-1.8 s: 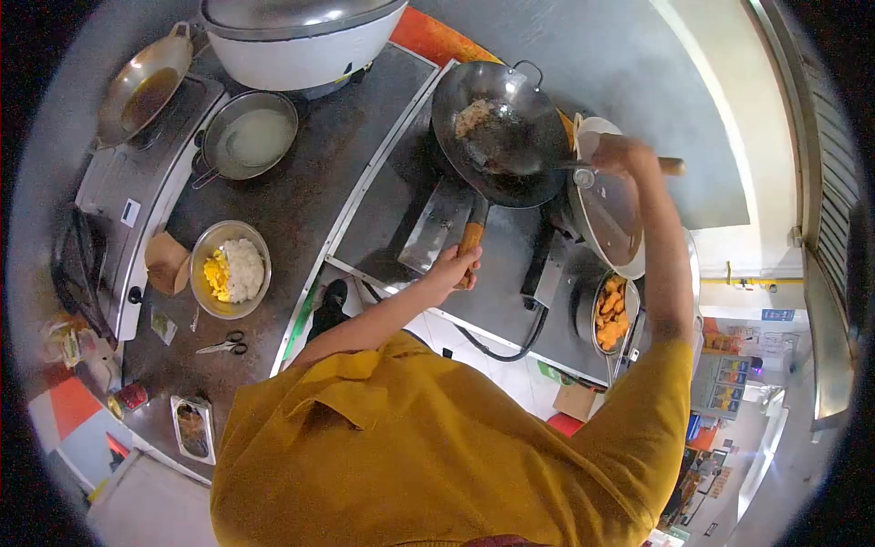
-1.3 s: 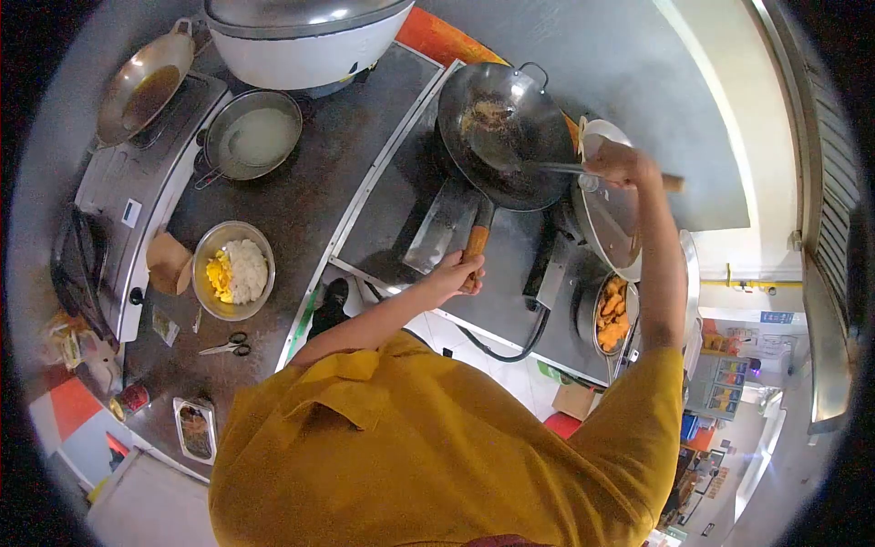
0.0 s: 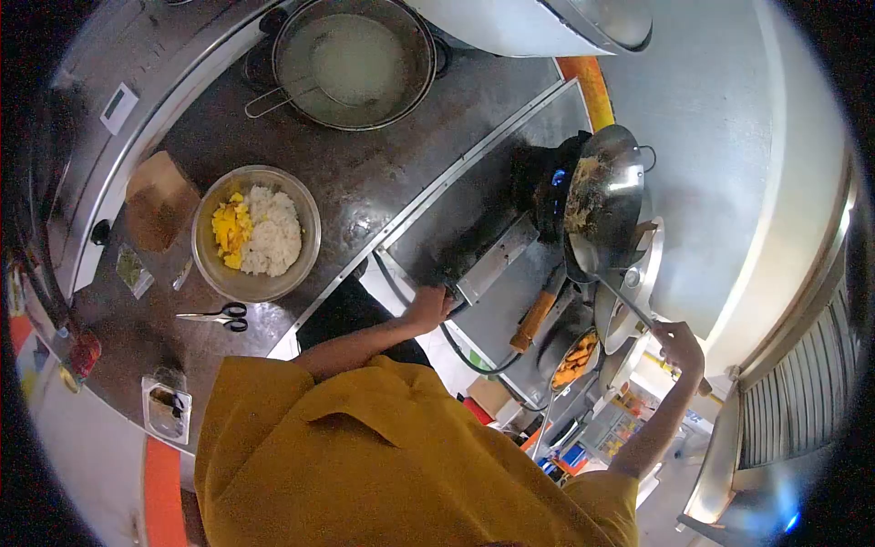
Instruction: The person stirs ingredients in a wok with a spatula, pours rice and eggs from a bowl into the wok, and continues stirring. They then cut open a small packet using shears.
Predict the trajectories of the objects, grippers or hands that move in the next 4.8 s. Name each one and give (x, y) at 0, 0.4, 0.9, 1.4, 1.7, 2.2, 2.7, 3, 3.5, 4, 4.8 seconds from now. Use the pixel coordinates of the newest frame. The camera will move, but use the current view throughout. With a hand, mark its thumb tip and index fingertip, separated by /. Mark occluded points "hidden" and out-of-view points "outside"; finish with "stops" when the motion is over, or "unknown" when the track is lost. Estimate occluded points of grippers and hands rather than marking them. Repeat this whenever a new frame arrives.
long metal spatula: (633, 308) (626, 281) (615, 254) (614, 269) (619, 269) (599, 275) (602, 353) (602, 353) (591, 294) (614, 313) (644, 347)
round steel mixing bowl: (256, 234) (256, 234) (256, 234) (256, 234) (256, 234) (256, 234) (256, 234) (254, 214) (261, 238) (320, 266) (601, 199)
left hand: (450, 301)/(440, 297) (450, 301)/(440, 301) (452, 301)/(444, 297) (446, 303)/(440, 301) (442, 305)/(441, 300) (441, 310)/(441, 303) (348, 327)/(340, 328) (221, 254)/(198, 243) (230, 285)/(214, 255) (289, 318)/(258, 280) (605, 243)/(611, 181)
right hand: (656, 327)/(653, 329) (641, 301)/(642, 297) (634, 288)/(632, 289) (634, 301)/(631, 307) (630, 293)/(627, 294) (603, 301)/(598, 305) (484, 385)/(485, 364) (559, 334)/(581, 329) (588, 309)/(560, 322) (575, 353)/(595, 337) (601, 382)/(619, 371)

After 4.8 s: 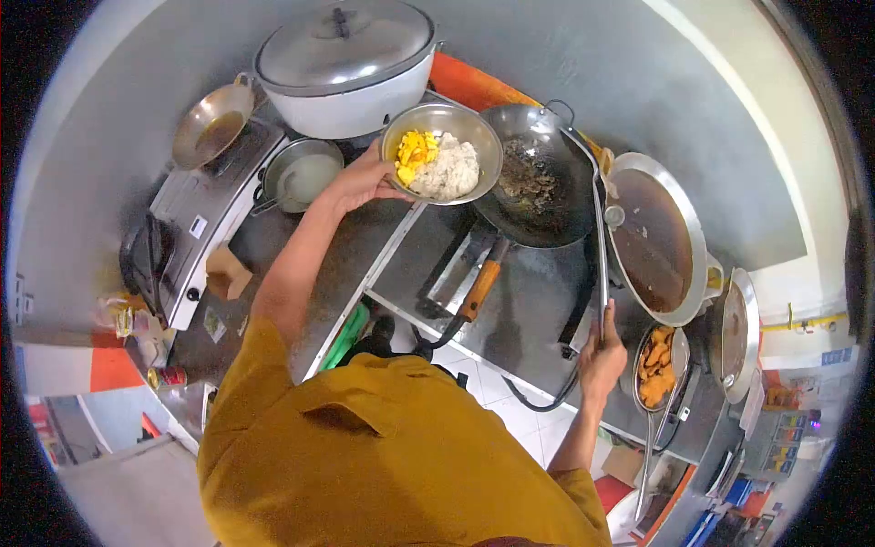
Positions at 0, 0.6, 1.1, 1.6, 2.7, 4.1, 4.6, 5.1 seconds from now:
long metal spatula: (602, 246) (568, 228) (555, 222) (566, 227) (593, 223) (635, 174) (570, 221) (544, 221)
round steel mixing bowl: (440, 155) (504, 144) (507, 146) (517, 155) (531, 153) (464, 122) (307, 274) (287, 283)
left hand: (401, 168)/(398, 137) (460, 133)/(473, 109) (465, 132)/(480, 108) (485, 132)/(502, 111) (517, 142)/(549, 121) (427, 143)/(425, 122) (287, 308)/(281, 292) (316, 299)/(311, 294)
right hand: (598, 327)/(612, 301) (617, 341)/(613, 294) (605, 333)/(602, 287) (605, 329)/(604, 284) (607, 301)/(612, 261) (693, 248)/(684, 205) (598, 288)/(610, 270) (582, 282)/(585, 260)

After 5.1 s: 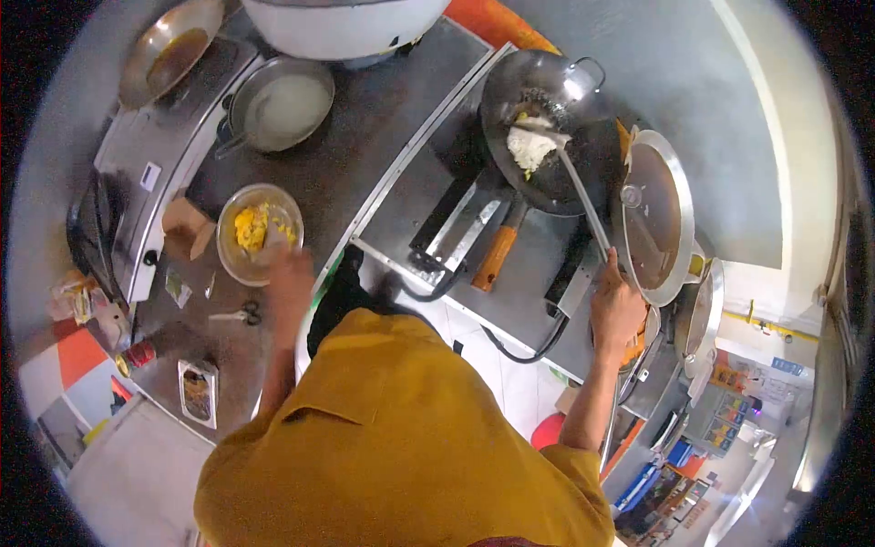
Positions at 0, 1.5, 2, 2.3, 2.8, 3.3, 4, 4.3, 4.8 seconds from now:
long metal spatula: (588, 208) (574, 179) (583, 200) (584, 204) (591, 186) (622, 172) (611, 168) (632, 174) (616, 171)
left hand: (304, 262)/(297, 255) (422, 280)/(421, 274) (427, 269)/(423, 280) (424, 267)/(425, 278) (478, 252)/(481, 263) (515, 255)/(508, 261) (509, 255)/(501, 261) (481, 253)/(484, 263) (431, 269)/(432, 276)
right hand: (611, 277)/(616, 254) (597, 247)/(611, 229) (605, 263)/(615, 240) (611, 262)/(622, 241) (617, 242)/(615, 240) (654, 205)/(654, 210) (654, 182)/(662, 192) (652, 179)/(659, 189) (652, 179)/(653, 185)

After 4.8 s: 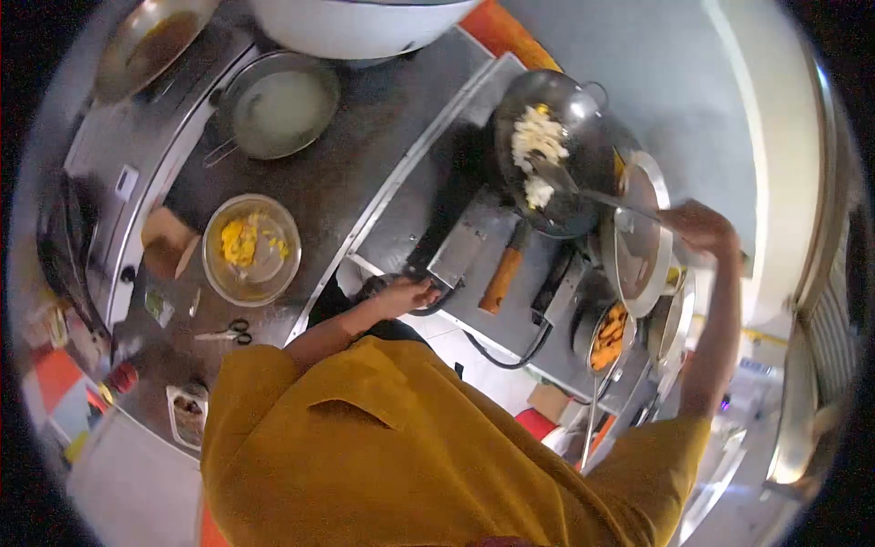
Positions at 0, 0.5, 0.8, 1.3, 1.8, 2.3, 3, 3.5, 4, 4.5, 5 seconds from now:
long metal spatula: (622, 205) (607, 189) (609, 191) (622, 223) (615, 206) (614, 212) (612, 200) (617, 217) (624, 214) (630, 224) (659, 241)
left hand: (430, 285)/(430, 292) (431, 285)/(428, 293) (437, 287)/(436, 291) (515, 285)/(506, 285) stops
right hand: (657, 217)/(655, 220) (650, 205)/(651, 213) (652, 199)/(651, 203) (664, 231)/(676, 247) (634, 226)/(632, 226) (631, 226)/(631, 222) (636, 225)/(634, 216) (652, 232)/(650, 233) (654, 227)/(663, 232) (661, 231)/(678, 243) (675, 238)/(688, 253)

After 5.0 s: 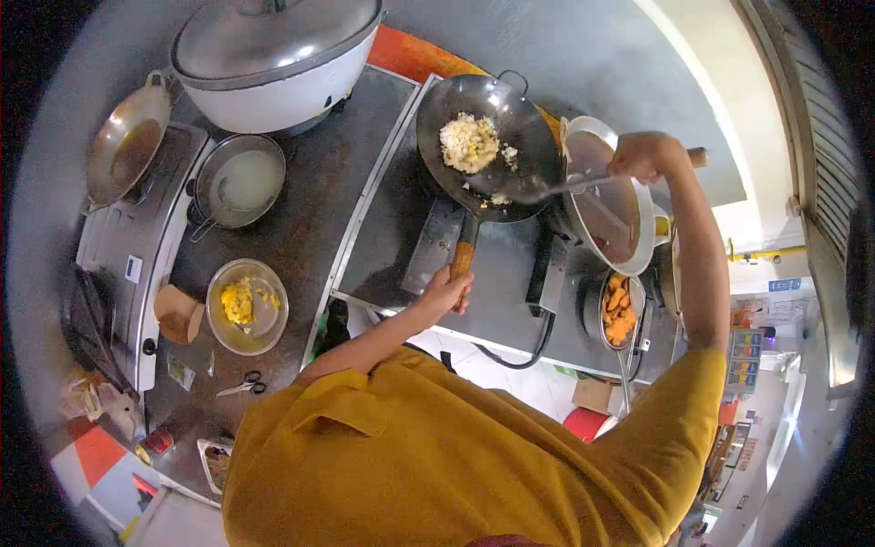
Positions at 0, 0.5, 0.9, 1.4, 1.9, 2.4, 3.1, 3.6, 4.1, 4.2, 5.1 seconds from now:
black wok with wooden handle: (489, 148) (490, 150) (490, 149) (490, 150) (489, 150) (488, 150) (485, 149) (518, 171) (525, 185) (532, 189) (553, 200)
long metal spatula: (591, 182) (552, 140) (551, 154) (563, 183) (566, 198) (589, 175) (545, 151) hidden hidden hidden hidden
right hand: (605, 172)/(627, 180) (583, 157)/(583, 151) (580, 162)/(582, 160) (589, 187)/(596, 189) (596, 183)/(603, 188) (615, 170)/(632, 174) (572, 149)/(578, 148) (533, 150)/(538, 149) (525, 166)/(528, 162) (522, 168)/(526, 165) (508, 175)/(521, 173)

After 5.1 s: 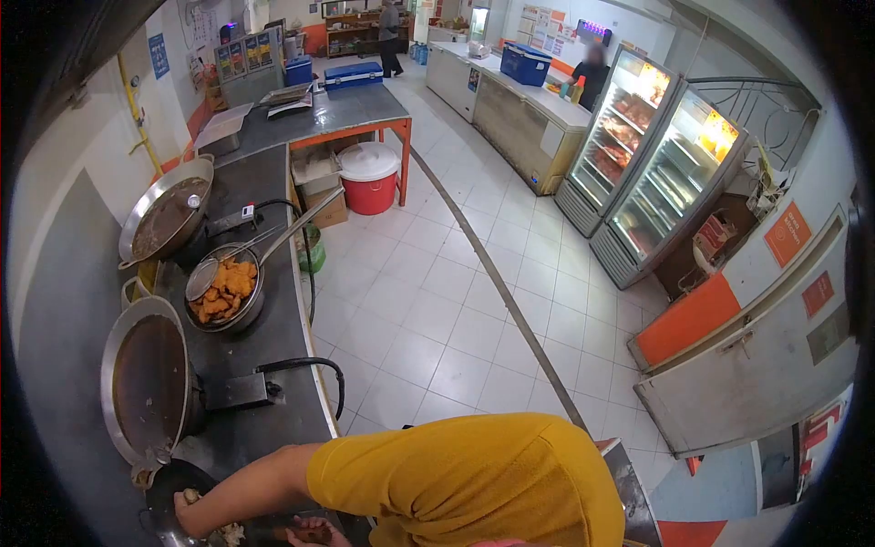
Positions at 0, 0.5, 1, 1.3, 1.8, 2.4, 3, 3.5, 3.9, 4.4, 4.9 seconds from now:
black wok with wooden handle: (194, 514) (198, 520) (206, 538) outside outside outside outside outside outside (201, 523) (197, 522)
long metal spatula: hidden hidden hidden (175, 516) (182, 528) (180, 511) (189, 528) (168, 513) (173, 507) hidden hidden
left hand: (288, 527)/(294, 521) (290, 524)/(298, 521) (289, 530)/(294, 523) (290, 528)/(295, 524) (290, 528)/(294, 525) (290, 528)/(295, 525) (288, 522)/(293, 517) (274, 510)/(280, 502) (287, 535)/(292, 527) (289, 532)/(299, 531) (287, 533)/(299, 533)
right hand: (208, 529)/(197, 515) (198, 526)/(188, 514) (172, 530)/(165, 519) (168, 509)/(162, 501) (165, 509)/(165, 501) (167, 500)/(162, 488) (163, 505)/(155, 495) (151, 510)/(134, 495) (155, 500)/(150, 491) (193, 512)/(186, 504) (211, 510)/(204, 502)

